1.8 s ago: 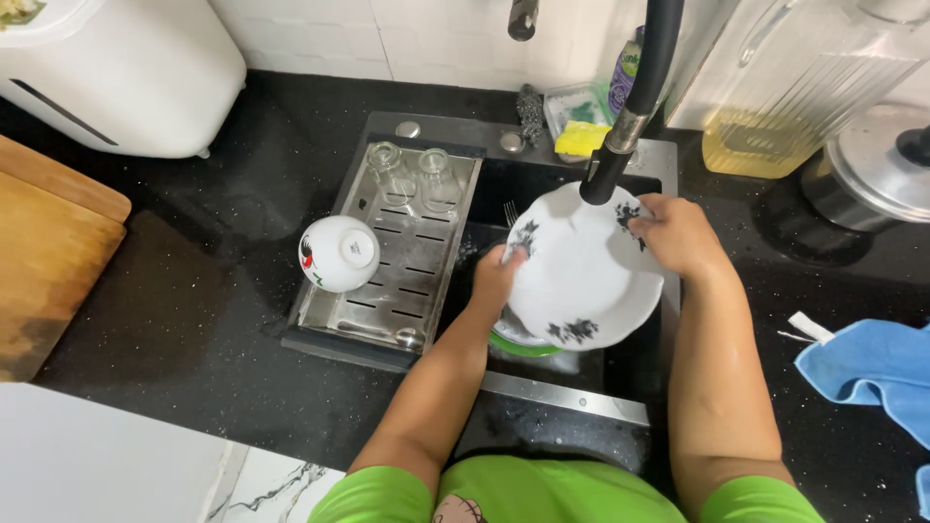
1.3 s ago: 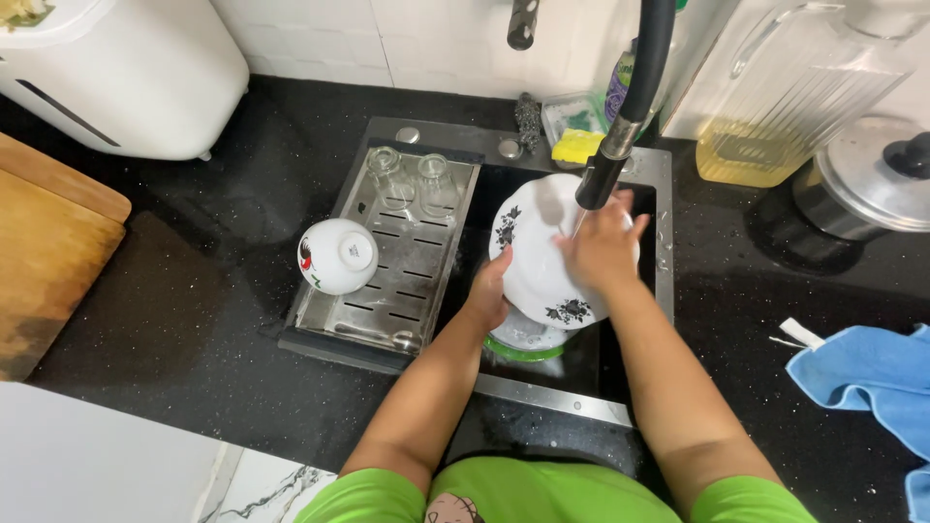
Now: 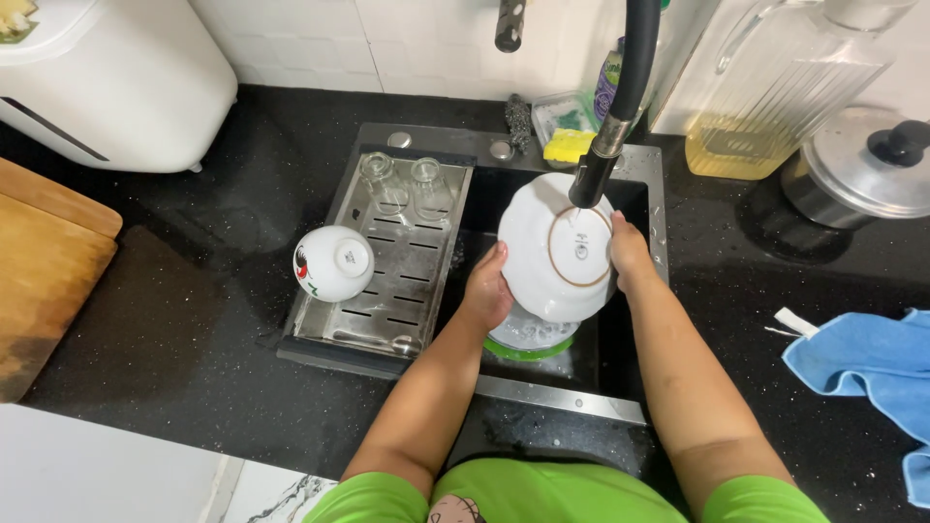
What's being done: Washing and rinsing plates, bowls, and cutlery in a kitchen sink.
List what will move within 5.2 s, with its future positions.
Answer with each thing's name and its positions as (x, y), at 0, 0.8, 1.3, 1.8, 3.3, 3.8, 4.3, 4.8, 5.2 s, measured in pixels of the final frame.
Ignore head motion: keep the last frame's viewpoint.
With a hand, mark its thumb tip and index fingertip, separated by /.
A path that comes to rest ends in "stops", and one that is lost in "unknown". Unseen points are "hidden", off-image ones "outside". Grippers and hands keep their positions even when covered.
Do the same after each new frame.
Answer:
white plate with black floral pattern: (559, 247) (590, 249) (531, 243) (360, 223) (341, 268) (358, 266) stops
white plate with black floral pattern: (529, 328) (529, 328) (529, 328) (529, 328) (510, 297) (501, 305) (495, 310) (521, 289) (514, 280)
yellow sponge: (568, 145) (568, 145) (568, 145) (568, 145) (568, 145) (568, 145) (568, 145) (568, 145) (546, 114)
left hand: (498, 243)/(520, 233) (507, 250)/(521, 252) (473, 245)/(484, 247) (285, 258)/(301, 249) (276, 281)/(257, 274) (281, 280)/(252, 275) (434, 279)/(427, 269) (502, 298)/(528, 284) (504, 302)/(522, 286)
right hand: (618, 213)/(602, 222) (636, 193)/(647, 210) (594, 197)/(578, 199) (499, 222)/(494, 217) (539, 351)/(537, 347) (530, 369)/(528, 361) (527, 309)/(540, 307) (569, 262)/(553, 258) (559, 139)/(547, 95)

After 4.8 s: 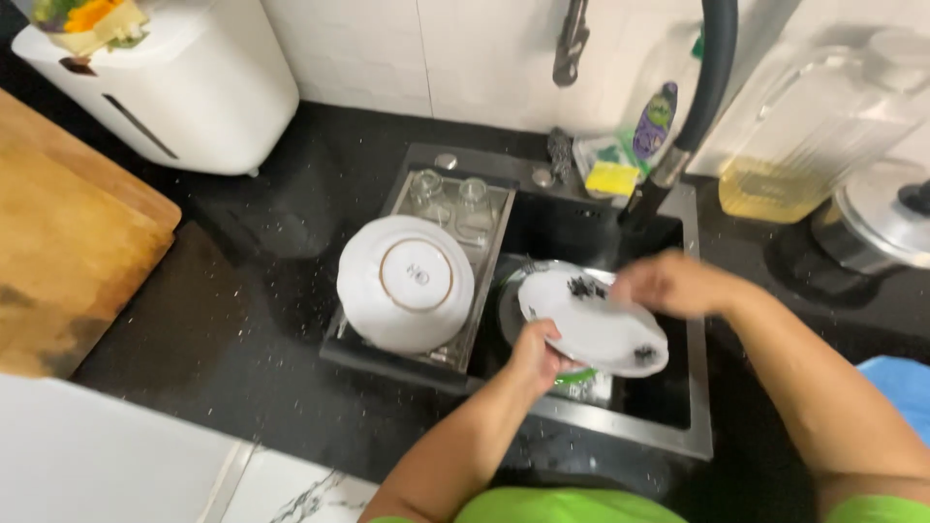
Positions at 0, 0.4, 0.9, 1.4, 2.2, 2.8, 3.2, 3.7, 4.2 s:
yellow sponge: (612, 179) (603, 155) (608, 176) (610, 174) (592, 283) (557, 291) (589, 265) (567, 304) (604, 267)
left hand: (555, 328)/(579, 317) (556, 333)/(571, 318) (555, 329)/(570, 316) (558, 329)/(563, 306) (561, 339)/(571, 314) (563, 351)/(565, 306) (564, 357)/(567, 309) (564, 353)/(561, 300) (566, 358)/(573, 309)
right hand: (631, 299)/(613, 293) (618, 181)/(609, 139) (604, 169)/(616, 166) (599, 171)/(620, 146) (610, 280)/(605, 265) (564, 309)/(565, 306) (596, 273)/(600, 273) (576, 320)/(575, 313) (606, 278)/(613, 278)

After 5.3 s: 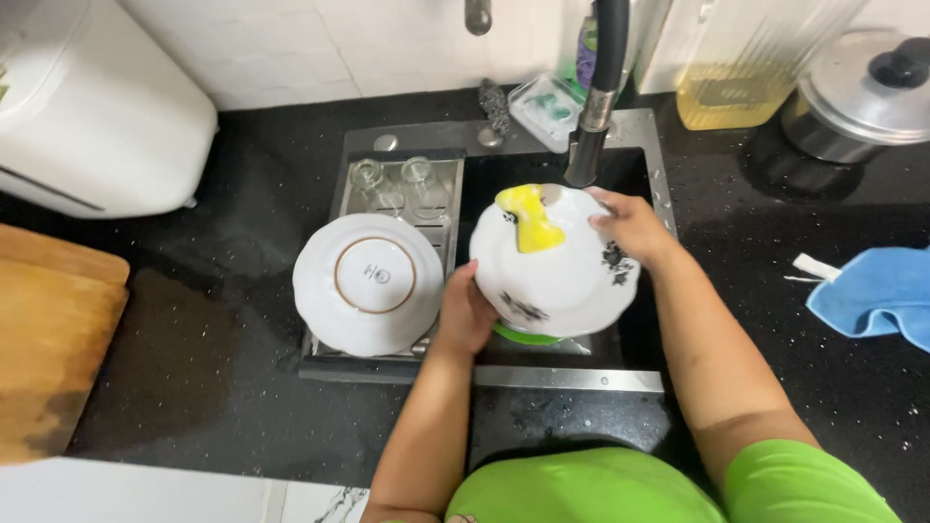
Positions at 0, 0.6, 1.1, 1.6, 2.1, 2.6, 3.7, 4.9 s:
white plate with black floral pattern: (555, 261) (521, 259) (541, 266) (521, 256) (524, 260) (538, 264) (529, 260) (500, 259)
yellow sponge: (530, 218) (519, 251) (497, 226) (520, 277) (555, 214) (496, 255) (492, 249) hidden
left hand: (475, 261)/(497, 250) (497, 296)/(493, 261) (504, 303)/(505, 272) (469, 262)/(496, 253) (468, 260)/(484, 252) (478, 260)/(502, 253) (474, 264)/(498, 256) (468, 257)/(494, 254)
right hand: (589, 221)/(586, 194) (536, 253)/(543, 247) (506, 264)/(503, 256) (530, 298)/(517, 287) (556, 231)/(556, 223) (520, 255)/(513, 241) (515, 277)/(498, 264) (518, 292)/(512, 255)

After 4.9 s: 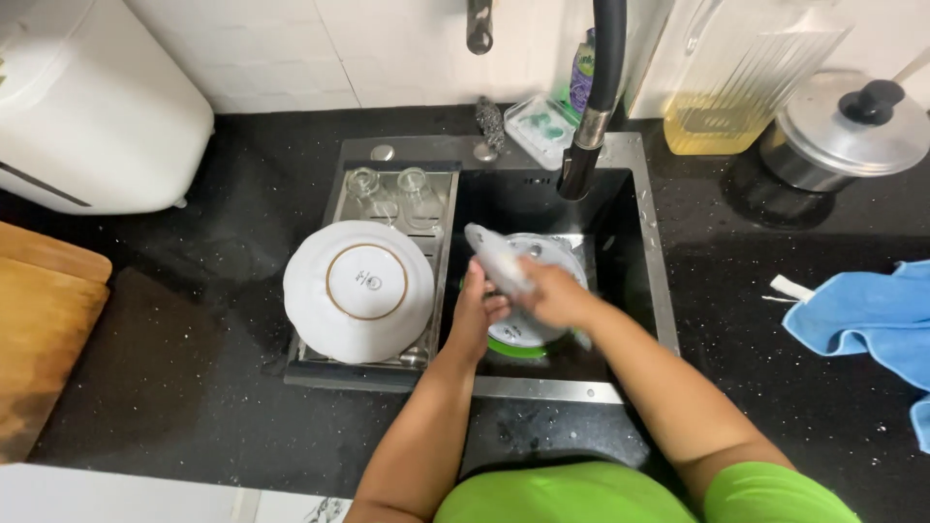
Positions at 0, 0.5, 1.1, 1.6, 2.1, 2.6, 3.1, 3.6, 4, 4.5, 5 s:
white plate with black floral pattern: (503, 267) (522, 255) (532, 283) (528, 279) (527, 291) (525, 279) (527, 277) (543, 283) (536, 297) (543, 292) (535, 285)
yellow sponge: hidden hidden (543, 224) (545, 217) (508, 251) (537, 227) (545, 218) (574, 207) (503, 262) (564, 221) (521, 245)
left hand: (472, 264)/(496, 262) (460, 264)/(471, 255) (503, 275)/(507, 277) (500, 276)/(509, 269) (508, 283)/(518, 271) (499, 274)/(504, 267) (493, 275)/(501, 262) (506, 282)/(517, 277) (522, 291)/(524, 274) (522, 293)/(525, 281) (510, 286)/(515, 272)
right hand: (519, 301)/(515, 264) (571, 214)/(561, 220) (545, 237)/(543, 233) (546, 231)/(557, 209) (526, 271)/(525, 256) (546, 245)/(550, 239) (553, 231)/(555, 230) (581, 213)/(570, 206) (511, 279)/(515, 256) (565, 226)/(570, 218) (543, 262)/(541, 259)

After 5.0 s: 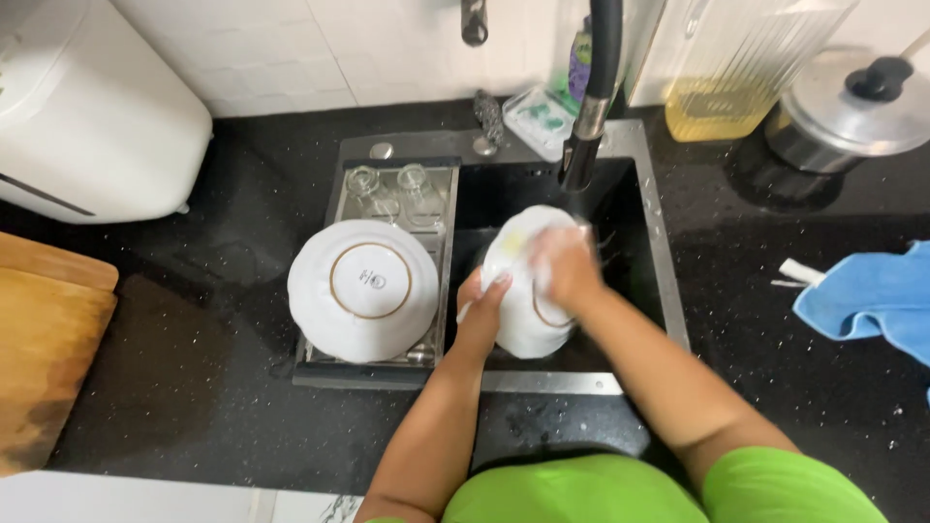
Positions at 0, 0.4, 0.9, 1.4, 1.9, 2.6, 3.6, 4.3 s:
white plate with black floral pattern: (533, 282) (517, 272) (523, 270) (539, 283) (537, 278) (542, 300) (535, 276) (510, 259)
yellow sponge: (519, 243) (547, 233) (525, 255) (560, 210) (551, 216) (553, 225) (529, 231) (562, 239)
left hand: (509, 284)/(514, 270) (481, 271)/(486, 256) (486, 270)/(487, 257) (521, 287)/(525, 276) (516, 284)/(519, 277) (535, 295)/(534, 284) (501, 272)/(503, 255) (462, 263)/(470, 254)
right hand: (541, 259)/(539, 256) (547, 252)/(557, 239) (534, 270)/(536, 255) (566, 218)/(569, 218) (559, 231)/(563, 222) (546, 239)/(554, 223) (565, 258)/(546, 232) (588, 269)/(571, 246)

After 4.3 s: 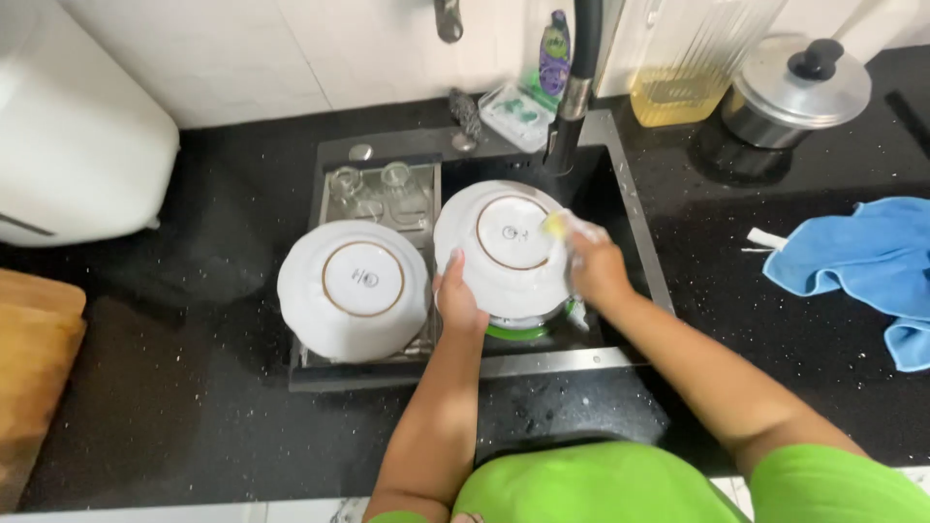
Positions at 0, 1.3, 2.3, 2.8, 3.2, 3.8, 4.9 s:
white plate with black floral pattern: (506, 250) (516, 261) (526, 266) (520, 262) (513, 259) (529, 251) (544, 260)
yellow sponge: (557, 227) (486, 257) (526, 125) stops
metal faucet handle: (449, 19) (449, 19) outside outside (449, 8) stops
left hand: (460, 256)/(466, 247) (475, 255)/(477, 243) (488, 253)/(484, 248) (486, 249)/(483, 243) (481, 249)/(481, 241) (517, 218)/(524, 214) (504, 229)/(509, 238)
right hand: (581, 255)/(564, 233) (516, 280)/(503, 268) (462, 8)/outside (462, 14)/outside (532, 37)/(524, 40) (522, 209)/(517, 187) (561, 200)/(561, 206)

